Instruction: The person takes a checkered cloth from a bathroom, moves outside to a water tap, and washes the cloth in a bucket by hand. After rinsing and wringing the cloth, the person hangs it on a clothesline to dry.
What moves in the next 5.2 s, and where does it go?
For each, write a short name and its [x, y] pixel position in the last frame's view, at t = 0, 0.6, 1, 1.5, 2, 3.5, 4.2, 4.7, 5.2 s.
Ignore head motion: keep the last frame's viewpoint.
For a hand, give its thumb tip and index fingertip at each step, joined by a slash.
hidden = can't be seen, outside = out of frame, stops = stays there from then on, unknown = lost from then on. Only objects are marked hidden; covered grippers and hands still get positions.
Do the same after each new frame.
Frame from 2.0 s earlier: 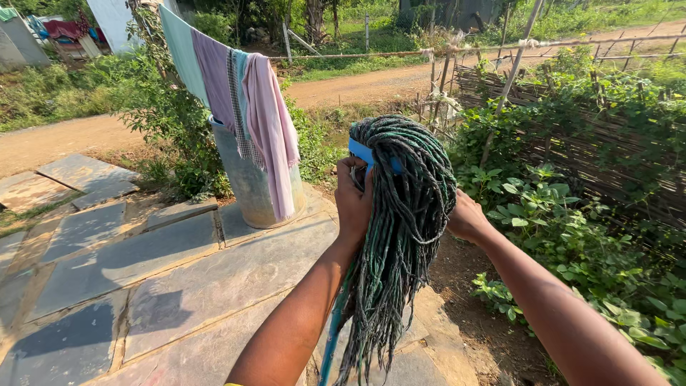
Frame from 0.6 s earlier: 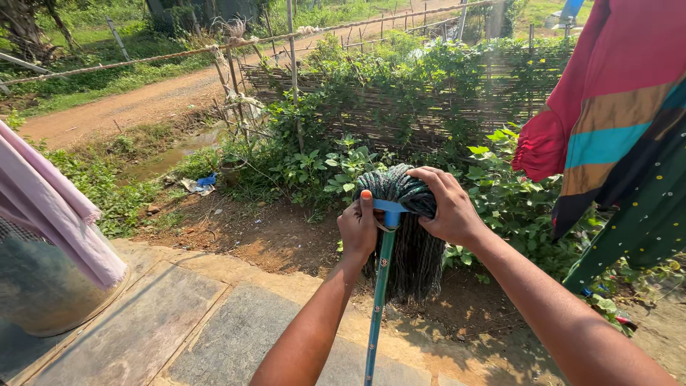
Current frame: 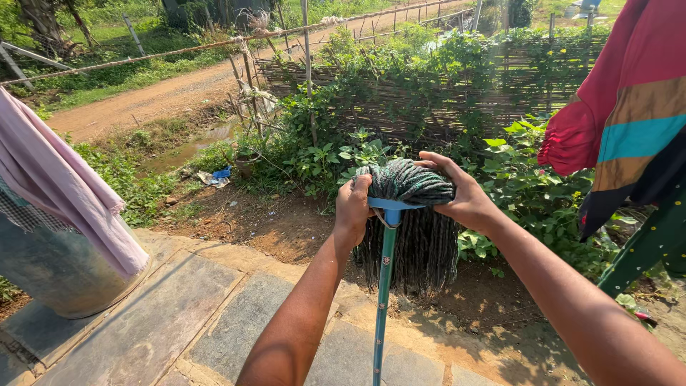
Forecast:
green string mop with blue handle: [401, 227] [368, 243] [343, 251] [350, 238] [357, 233] [524, 258] outside hidden hidden
left hand: [365, 176]/[377, 181] [330, 189]/[349, 188] [319, 196]/[320, 193] [316, 216]/[325, 211] [347, 245]/[341, 232] [496, 266]/[490, 256] outside unknown
right hand: [426, 208]/[420, 152] [384, 280]/[377, 227] [346, 293]/[358, 226] [353, 262]/[368, 214] [363, 265]/[372, 235] [498, 289]/[516, 264] outside unknown

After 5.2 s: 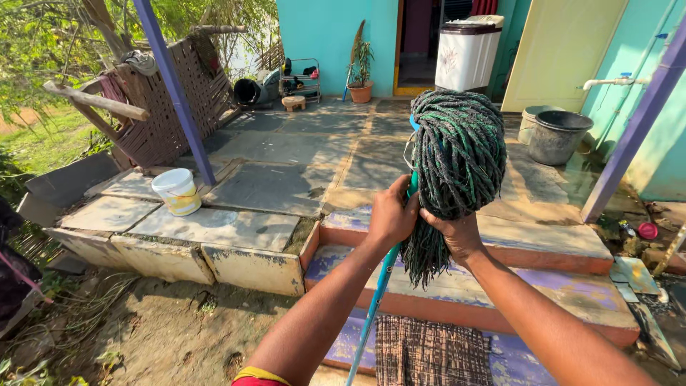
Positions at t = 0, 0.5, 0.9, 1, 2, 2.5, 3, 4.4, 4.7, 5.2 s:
green string mop with blue handle: [450, 177] [437, 123] [451, 88] [464, 71] outside outside [453, 5] outside outside outside
left hand: [418, 192]/[417, 178] [410, 133]/[409, 125] [430, 95]/[427, 88] [442, 80]/[439, 75] [437, 3]/outside outside [448, 8]/[447, 6] outside outside outside
right hand: [423, 213]/[432, 191] [413, 148]/[423, 133] [432, 106]/[438, 98] [441, 91]/[447, 84] [437, 19]/[443, 15] [441, 2]/outside [450, 25]/[453, 19] [459, 6]/[463, 2] outside outside

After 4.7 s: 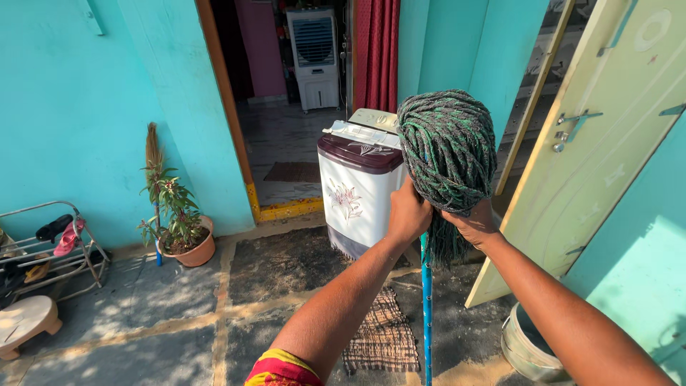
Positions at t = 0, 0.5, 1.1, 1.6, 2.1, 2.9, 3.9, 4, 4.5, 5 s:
green string mop with blue handle: [447, 172] [439, 114] [460, 82] [489, 62] [525, 57] [612, 34] outside outside outside outside
left hand: [430, 192]/[424, 175] [423, 127]/[422, 117] [445, 88]/[445, 82] [478, 67]/[477, 62] [513, 58]/[514, 54] [594, 39]/[598, 35] [669, 29]/[677, 23] [675, 27]/[683, 21] outside outside
right hand: [440, 213]/[448, 189] [431, 151]/[437, 136] [448, 113]/[457, 99] [478, 89]/[485, 77] [513, 78]/[528, 64] [591, 54]/[601, 46] [672, 51]/[685, 38] [675, 50]/outside outside outside

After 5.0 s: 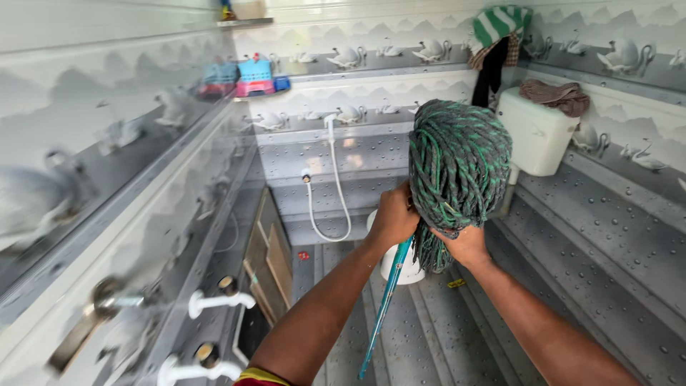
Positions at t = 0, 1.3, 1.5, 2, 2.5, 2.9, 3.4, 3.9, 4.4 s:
green string mop with blue handle: [454, 182] outside outside outside outside outside outside outside outside
left hand: [421, 199]/[420, 186] outside outside outside outside outside outside outside outside
right hand: [430, 231]/[438, 208] outside outside outside outside outside outside outside outside

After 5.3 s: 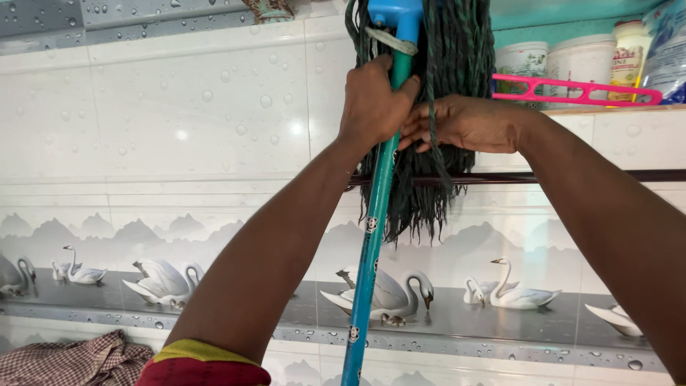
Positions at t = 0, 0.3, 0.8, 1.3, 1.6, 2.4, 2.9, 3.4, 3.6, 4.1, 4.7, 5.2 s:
green string mop with blue handle: [418, 118] [417, 113] [428, 123] [448, 156] [439, 157] [441, 163] [452, 188] [457, 229] [458, 230] [459, 235] stops
left hand: [412, 82]/[397, 91] [408, 78]/[394, 84] [413, 90]/[398, 103] [433, 129]/[415, 133] [435, 130]/[416, 132] [438, 136]/[420, 137] [474, 158]/[434, 161] [446, 154]/[412, 171] [432, 166]/[407, 162] [403, 161]/[417, 136] [410, 146]/[408, 138] [478, 166]/[472, 110]
right hand: [436, 144]/[400, 133] [425, 149]/[407, 154] [480, 159]/[438, 171] [492, 179]/[475, 182] [481, 135]/[462, 139] [482, 168]/[490, 179] [489, 144]/[506, 130] [513, 167]/[518, 155] [513, 170]/[512, 138] [520, 148]/[517, 128] [507, 183]/[530, 135] [494, 177]/[514, 149]

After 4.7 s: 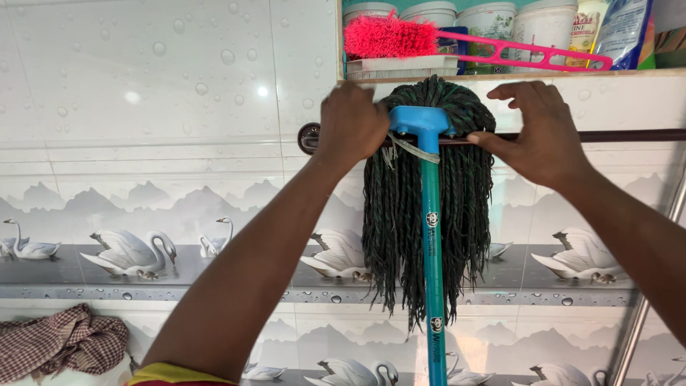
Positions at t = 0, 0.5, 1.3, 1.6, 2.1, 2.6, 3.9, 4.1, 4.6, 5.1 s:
green string mop with blue handle: [429, 198] [429, 195] [433, 195] [434, 198] [434, 196] [450, 196] [456, 206] [471, 208] [587, 207] outside
left hand: [380, 107]/[378, 99] [445, 127]/[441, 70] [452, 112]/[435, 70] [448, 109]/[435, 70] [457, 110]/[446, 67] [458, 113]/[447, 71] [456, 158]/[454, 87] [473, 157]/[471, 88] [591, 149]/[578, 82] outside
right hand: [471, 144]/[494, 97] [459, 138]/[479, 110] [469, 129]/[487, 101] [466, 132]/[478, 98] [481, 124]/[481, 82] [502, 130]/[507, 111] [613, 164]/[609, 115] [630, 159]/[620, 104] outside outside

